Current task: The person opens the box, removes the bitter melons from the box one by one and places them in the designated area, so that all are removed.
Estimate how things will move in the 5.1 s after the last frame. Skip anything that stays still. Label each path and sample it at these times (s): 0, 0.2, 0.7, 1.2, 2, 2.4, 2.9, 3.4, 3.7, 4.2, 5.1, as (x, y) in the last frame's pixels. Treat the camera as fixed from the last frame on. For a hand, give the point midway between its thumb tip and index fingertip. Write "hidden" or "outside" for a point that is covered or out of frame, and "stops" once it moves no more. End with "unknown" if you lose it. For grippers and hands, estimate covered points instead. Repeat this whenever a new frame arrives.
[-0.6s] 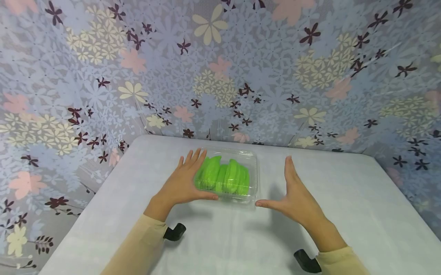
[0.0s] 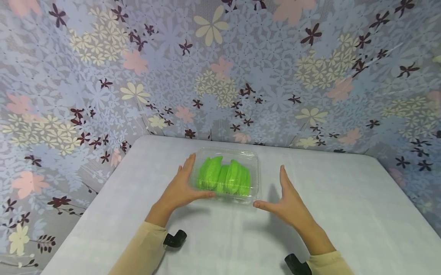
right hand: (274, 181) (272, 182) (263, 184) (260, 184) (257, 186) (258, 186) (257, 185) (257, 185) (257, 184) (259, 183) (263, 185)

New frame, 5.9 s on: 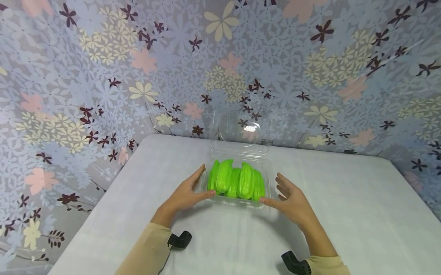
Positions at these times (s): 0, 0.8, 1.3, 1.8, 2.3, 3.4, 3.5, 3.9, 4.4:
right hand: (274, 184) (275, 180) (274, 180) (271, 180) (265, 177) (253, 178) stops

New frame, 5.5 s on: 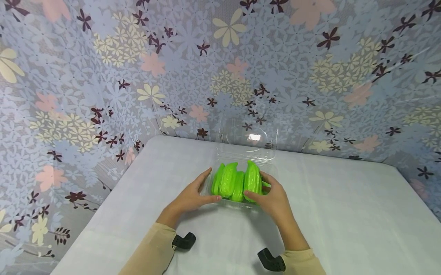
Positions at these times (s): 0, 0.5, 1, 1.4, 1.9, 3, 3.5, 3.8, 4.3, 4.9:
green bitter melon: (253, 181) (256, 177) (263, 173) (267, 171) (272, 171) (301, 172) (313, 175) (320, 176) (331, 183) (346, 191)
right hand: (258, 180) (261, 177) (269, 174) (273, 174) (278, 173) (307, 173) (319, 174) (326, 176) (338, 182) (354, 189)

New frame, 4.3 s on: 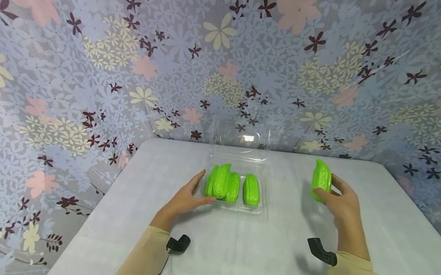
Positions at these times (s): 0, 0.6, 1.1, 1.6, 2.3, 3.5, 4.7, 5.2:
green bitter melon: (321, 181) (336, 189) (339, 193) (336, 196) (330, 197) stops
right hand: (328, 180) (343, 186) (347, 192) (344, 193) (350, 179) (306, 164) (257, 176) (246, 180)

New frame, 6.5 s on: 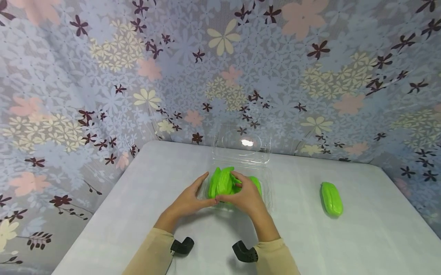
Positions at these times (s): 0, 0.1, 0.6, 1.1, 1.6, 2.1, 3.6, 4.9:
green bitter melon: (225, 183) (225, 184) (225, 184) (224, 184) (224, 184) (224, 182) (231, 181) (244, 179)
right hand: (230, 182) (230, 181) (228, 178) (228, 181) (228, 181) (228, 180) (236, 179) (250, 178)

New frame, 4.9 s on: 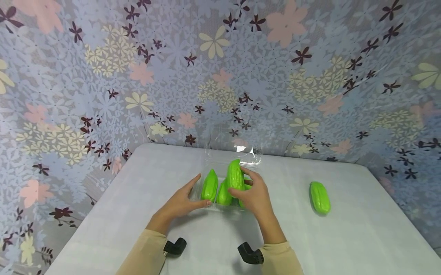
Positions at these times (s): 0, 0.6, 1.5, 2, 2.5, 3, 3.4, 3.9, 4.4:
green bitter melon: (235, 179) (245, 180) (263, 182) (273, 184) (280, 187) (290, 191) (298, 193) (302, 194) (304, 195)
right hand: (240, 177) (251, 178) (269, 181) (278, 183) (286, 186) (295, 190) (303, 192) (308, 193) (309, 195)

